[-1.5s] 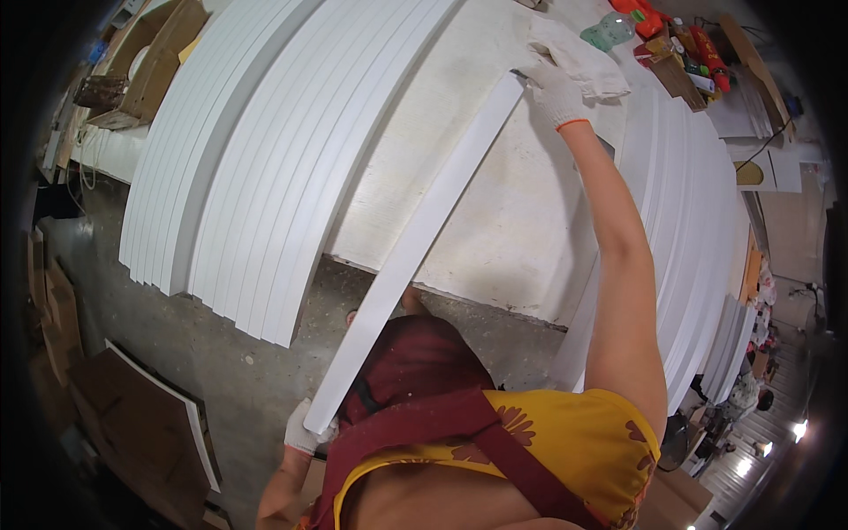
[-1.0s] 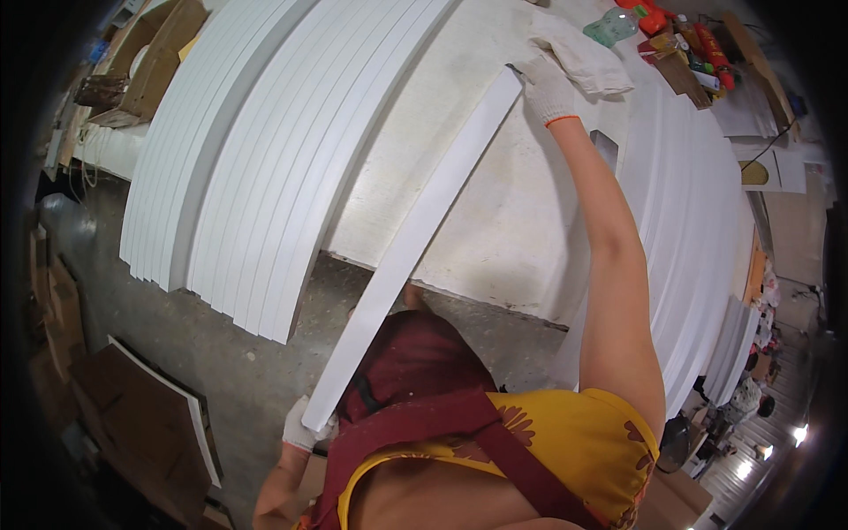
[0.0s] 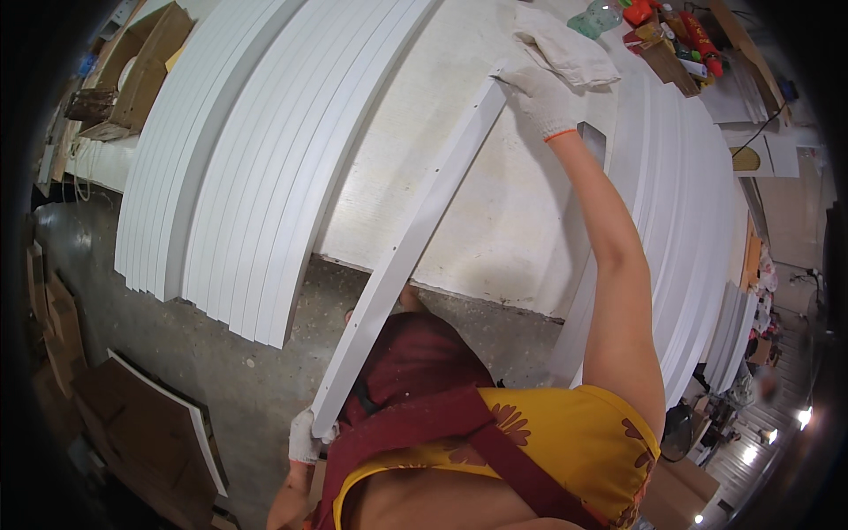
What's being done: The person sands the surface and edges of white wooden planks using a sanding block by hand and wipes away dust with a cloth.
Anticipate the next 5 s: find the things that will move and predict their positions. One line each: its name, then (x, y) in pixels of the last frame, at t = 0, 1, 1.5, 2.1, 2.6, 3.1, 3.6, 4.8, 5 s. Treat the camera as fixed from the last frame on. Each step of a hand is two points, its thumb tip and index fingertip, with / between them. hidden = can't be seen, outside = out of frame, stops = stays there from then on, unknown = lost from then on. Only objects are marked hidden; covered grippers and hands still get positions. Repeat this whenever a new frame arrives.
long white wooden plank: (404, 257) (396, 244) (399, 238) (404, 240) (400, 259) (398, 254) (400, 259) (400, 267) (396, 271)
thin dark metal blade: (498, 78) (498, 69) (377, 267) (495, 54) hidden hidden hidden hidden hidden
left hand: (306, 410)/(329, 407) (302, 397)/(325, 399) (310, 398)/(330, 397) (304, 404)/(328, 403) (313, 396)/(337, 396) (321, 381)/(343, 382) (335, 367)/(351, 368) (314, 343)/(367, 327) (313, 343)/(364, 328)
right hand: (520, 89)/(503, 77) (507, 80)/(494, 70) (414, 261)/(388, 251) (507, 61)/(503, 51) (459, 129)/(439, 118) (378, 335)/(363, 332) (374, 341)/(353, 342) (368, 372)/(349, 373) (368, 375)/(354, 374)

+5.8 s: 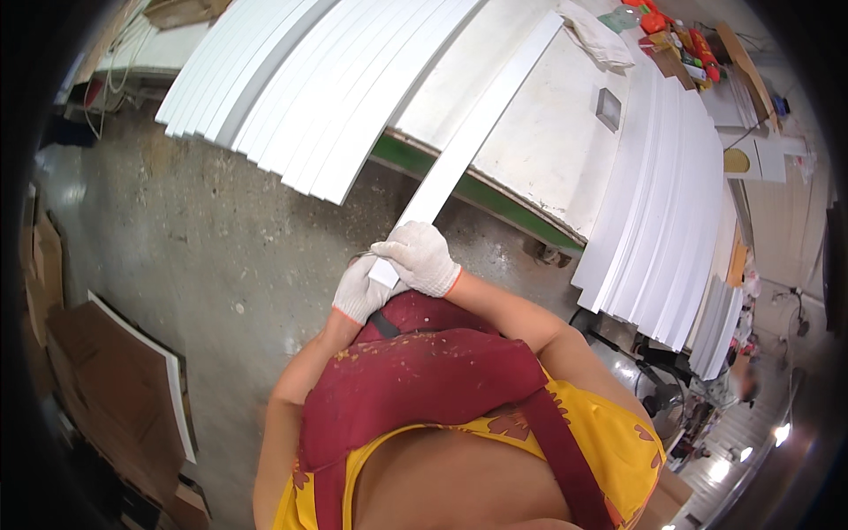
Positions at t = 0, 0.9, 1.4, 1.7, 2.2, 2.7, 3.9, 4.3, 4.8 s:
long white wooden plank: (466, 140) (426, 181) (416, 180) (420, 183) (422, 180) (415, 181) (433, 174) (459, 159) (461, 155)
thin dark metal blade: (367, 253) (563, 57) (530, 28) (498, 62) (358, 264) (538, 37) hidden hidden hidden
left hand: (368, 249)/(395, 247) (302, 337)/(315, 327) (301, 331)/(314, 341) (306, 326)/(319, 333) (312, 322)/(323, 325) (300, 333)/(310, 336) (344, 276)/(358, 285) (387, 233)/(408, 234) (385, 233)/(401, 236)
right hand: (390, 252)/(380, 248) (558, 66)/(559, 63) (529, 38)/(527, 33) (499, 78)/(496, 72) (379, 271)/(364, 267) (541, 45)/(539, 40) (419, 211)/(411, 209) (409, 256)/(399, 251) (409, 240)/(400, 240)

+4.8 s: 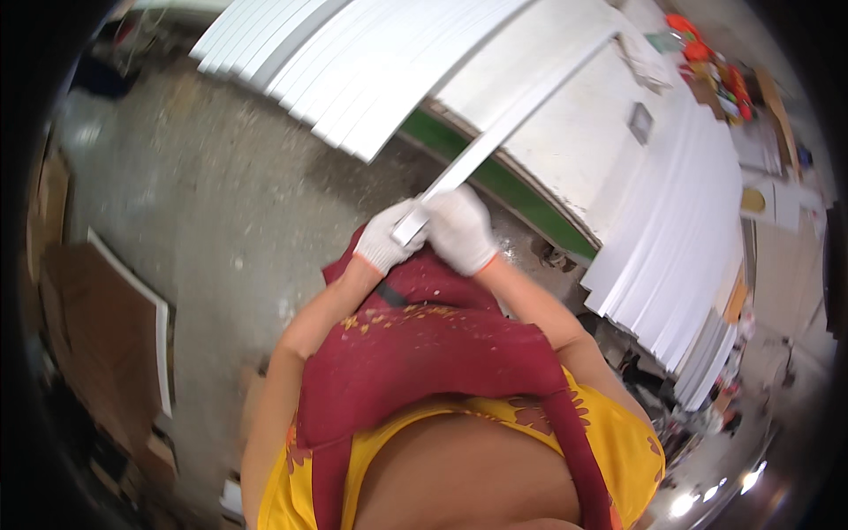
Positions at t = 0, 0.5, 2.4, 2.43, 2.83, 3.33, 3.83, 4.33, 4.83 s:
long white wooden plank: (493, 136) (481, 126) (490, 139) (492, 138) (489, 137) (492, 141) (477, 153) stops
thin dark metal blade: hidden (561, 131) hidden hidden hidden (615, 85) stops
gray sanding block: (640, 123) (640, 123) (605, 41) (601, 45) (609, 39) (470, 145) (510, 105) (526, 106) (488, 125)
left hand: (405, 202)/(421, 207) (374, 216)/(390, 222) (373, 270)/(382, 256) (375, 270)/(383, 255) (371, 269)/(381, 256) (375, 261)/(388, 245) (365, 218)/(404, 215) (370, 205)/(414, 200) (359, 197)/(416, 192)
right hand: (430, 210)/(422, 208) (555, 146)/(555, 136) (589, 53)/(602, 43) (583, 57)/(595, 44) (595, 47)/(603, 41) (468, 175)/(465, 148) (492, 126)/(497, 107) (507, 117)/(515, 102) (477, 145)/(479, 124)

